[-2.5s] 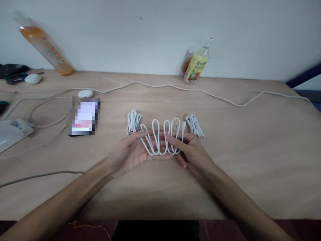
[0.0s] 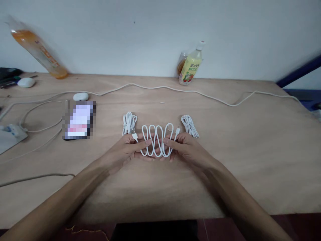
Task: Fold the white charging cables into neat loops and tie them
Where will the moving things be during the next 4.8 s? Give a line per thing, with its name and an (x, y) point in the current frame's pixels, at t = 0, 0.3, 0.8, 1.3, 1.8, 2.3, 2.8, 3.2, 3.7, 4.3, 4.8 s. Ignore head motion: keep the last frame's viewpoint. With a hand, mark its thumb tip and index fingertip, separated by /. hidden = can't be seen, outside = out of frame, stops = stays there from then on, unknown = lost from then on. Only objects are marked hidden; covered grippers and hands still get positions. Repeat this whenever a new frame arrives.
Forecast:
left hand: (158, 142)/(162, 138) (157, 141)/(161, 138) (159, 141)/(162, 137) (157, 140)/(162, 135) (158, 143)/(162, 137) (150, 134)/(161, 139) (149, 134)/(160, 139) (150, 134)/(161, 140) (152, 135)/(160, 142) (157, 140)/(162, 144) (156, 140)/(161, 148)

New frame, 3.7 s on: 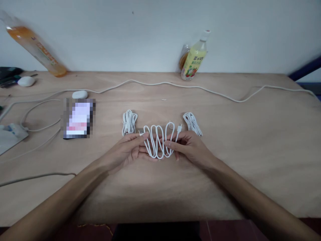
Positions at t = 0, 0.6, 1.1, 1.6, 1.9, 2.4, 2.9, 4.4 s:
left hand: (151, 134)/(160, 141) (157, 139)/(162, 143) stops
right hand: (161, 143)/(158, 147) (162, 142)/(160, 149) (162, 143)/(158, 147) (161, 144)/(158, 146) (161, 144)/(159, 146) (162, 143)/(160, 145) (162, 142)/(162, 145) (169, 132)/(162, 145)

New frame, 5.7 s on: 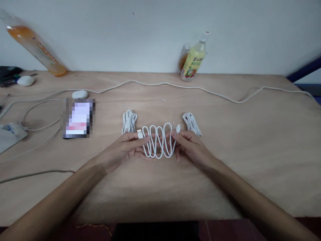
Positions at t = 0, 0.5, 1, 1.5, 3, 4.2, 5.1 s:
white USB charging cable: (158, 141) (158, 141) (158, 140) (157, 138) (156, 141) (149, 146) (149, 155)
left hand: (155, 138)/(162, 140) (156, 138)/(161, 140) (153, 136)/(160, 137) (148, 136)/(157, 132) (150, 133)/(162, 135) (154, 137)/(166, 139) (146, 131)/(147, 167)
right hand: (168, 132)/(161, 145) (166, 133)/(162, 145) (165, 133)/(163, 145) (165, 135)/(162, 144) (157, 143)/(152, 144) (145, 148)/(145, 149) (141, 157)/(147, 149)

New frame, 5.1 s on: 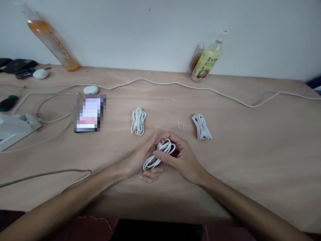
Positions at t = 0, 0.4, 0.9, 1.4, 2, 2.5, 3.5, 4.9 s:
white USB charging cable: (160, 154) (169, 140) (160, 143) (162, 138) (162, 137) (160, 138) (162, 141) (164, 143)
left hand: (158, 130)/(157, 166) (172, 143)/(177, 132) (166, 135)/(174, 140) (161, 130)/(171, 140) (162, 131)/(162, 126) (158, 128)/(164, 121) (166, 136)/(170, 134) (171, 137)/(175, 140)
right hand: (152, 155)/(157, 147) (165, 136)/(169, 136) (166, 139)/(160, 132) (166, 132)/(172, 139) (169, 131)/(176, 137) (168, 136)/(166, 137) (164, 137)/(167, 146) (164, 138)/(171, 148)

